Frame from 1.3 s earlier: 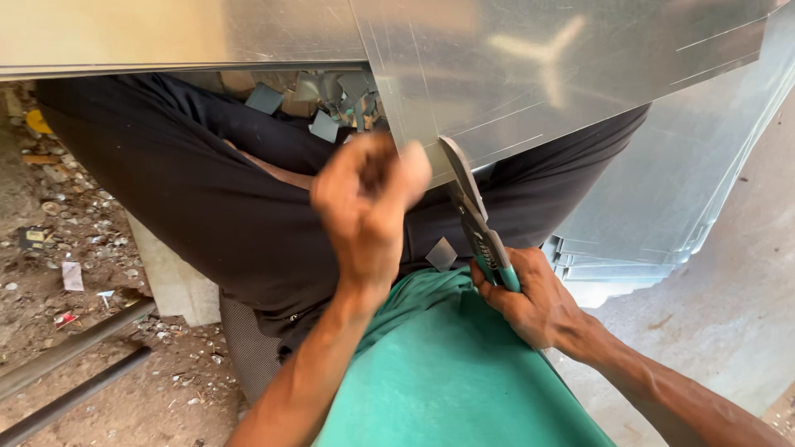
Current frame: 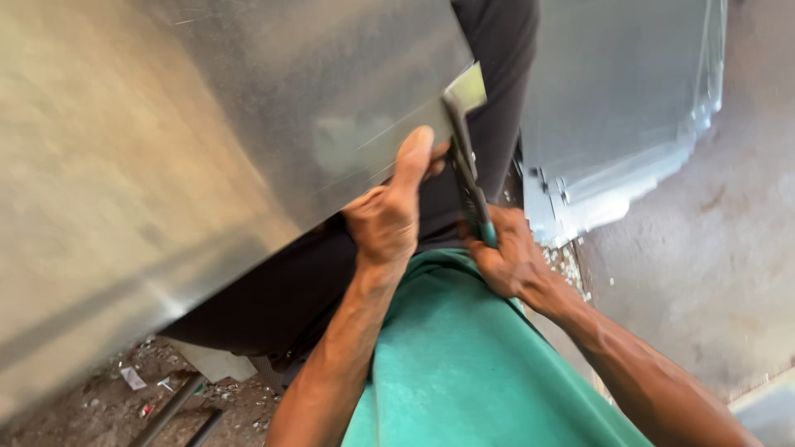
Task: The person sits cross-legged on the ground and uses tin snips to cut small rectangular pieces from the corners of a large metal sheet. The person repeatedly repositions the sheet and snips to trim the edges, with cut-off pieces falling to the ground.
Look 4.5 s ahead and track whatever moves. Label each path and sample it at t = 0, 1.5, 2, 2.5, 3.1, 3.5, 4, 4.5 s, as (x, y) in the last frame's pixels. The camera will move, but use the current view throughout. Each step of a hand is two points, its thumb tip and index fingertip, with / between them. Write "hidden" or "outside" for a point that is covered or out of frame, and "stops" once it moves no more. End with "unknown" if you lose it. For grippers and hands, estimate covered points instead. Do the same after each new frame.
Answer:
tin snips with green handles: (467, 176) (445, 202) (449, 190) (416, 221) (343, 222) (354, 214) (473, 191) (450, 179)
large metal sheet: (211, 149) (599, 60) stops
large metal sheet: outside outside (128, 31) (163, 57) (220, 71) (222, 73) (160, 114) (206, 106)
left hand: (412, 148)/(413, 138) (372, 119)/(363, 99) outside (127, 288)/(166, 283) (196, 245)/(211, 229) (148, 219)/(190, 231) (326, 154)/(337, 148) (405, 134)/(399, 119)
right hand: (478, 243)/(474, 238) (454, 264)/(447, 259) (471, 250)/(465, 250) (450, 276)/(445, 275) (401, 305)/(352, 262) (398, 277)/(390, 276) (486, 290)/(454, 243) (464, 266)/(441, 237)

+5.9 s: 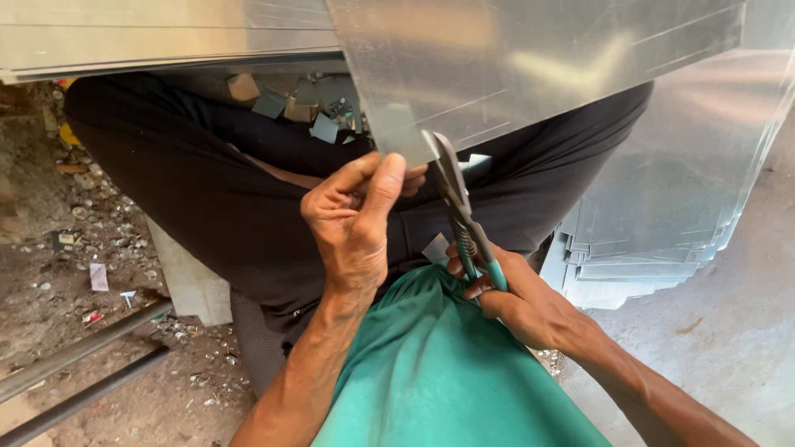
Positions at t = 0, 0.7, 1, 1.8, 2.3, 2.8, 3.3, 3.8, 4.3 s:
tin snips with green handles: (462, 216) (468, 213) (535, 248) (523, 212) (535, 220) (535, 229) (470, 233) (438, 221) (474, 234)
large metal sheet: (528, 56) (518, 80) (355, 64) (377, 88) (321, 81) (293, 83) (496, 42) (476, 42) (410, 61)
left hand: (395, 165)/(401, 152) (367, 72)/(371, 138) (436, 153)/(446, 183) (525, 160)/(521, 149) (414, 159)/(419, 152) (2, 281)/(6, 274) (350, 178)/(355, 170) (358, 178)/(364, 169) (330, 134)/(365, 179)
right hand: (492, 308)/(453, 259) (492, 286)/(486, 285) (537, 320)/(511, 289) (507, 279)/(500, 276) (539, 280)/(531, 276) (548, 279)/(540, 283) (496, 320)/(456, 276) (463, 297)/(448, 282) (528, 308)/(502, 290)

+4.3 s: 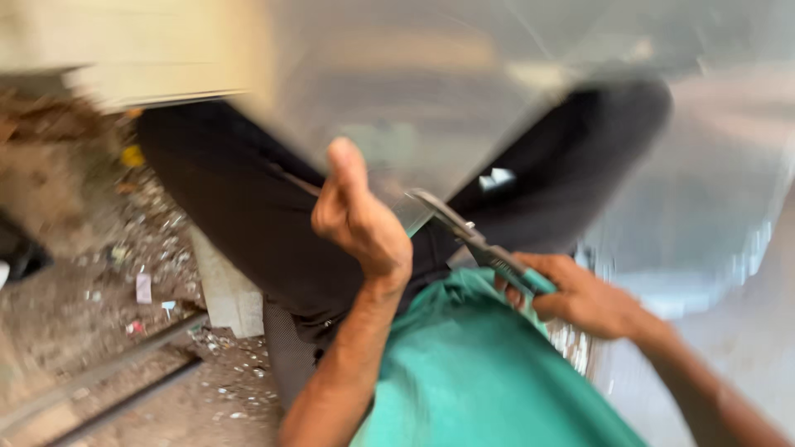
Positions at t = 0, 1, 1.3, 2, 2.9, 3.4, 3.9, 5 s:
tin snips with green handles: (478, 243) (505, 219) (527, 234) (487, 242) (447, 218) (547, 246) (527, 208) (502, 226)
large metal sheet: (422, 81) (339, 84) (278, 88) (455, 79) (483, 78) (346, 97) (363, 85) (703, 143)
left hand: (348, 145)/(378, 188) (484, 155)/(477, 147) (480, 170)/(465, 171) (288, 200)/(284, 189) (344, 114)/(356, 145) (510, 165)/(508, 158) (528, 152)/(525, 143) (651, 232)/(638, 227)
right hand: (531, 314)/(506, 297) (528, 269)/(517, 260) (532, 291)/(523, 285) (519, 311)/(498, 296) (469, 287)/(461, 286) (536, 319)/(513, 274) (517, 278)/(505, 262) (504, 305)/(499, 299)

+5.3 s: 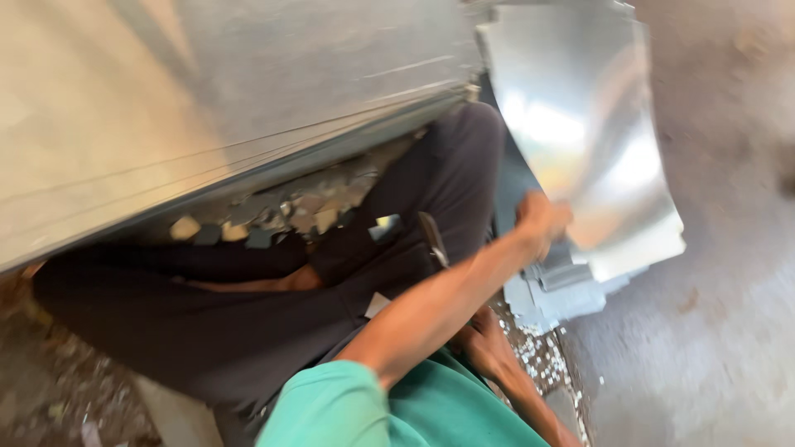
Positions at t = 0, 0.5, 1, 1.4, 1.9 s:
tin snips with green handles: (435, 248) (424, 265) (399, 256) (387, 285) (357, 277)
large metal sheet: (581, 137) (521, 162) stops
large metal sheet: (224, 81) (223, 125) (135, 223) (260, 132) (265, 145)
left hand: (576, 205)/(567, 206) (157, 255)/(105, 239) outside (222, 295)/(235, 282) (231, 288)/(242, 276)
right hand: (452, 329)/(447, 332) (448, 318)/(439, 312) (436, 317)/(423, 306) (429, 344)/(402, 327) (402, 347)/(375, 320)

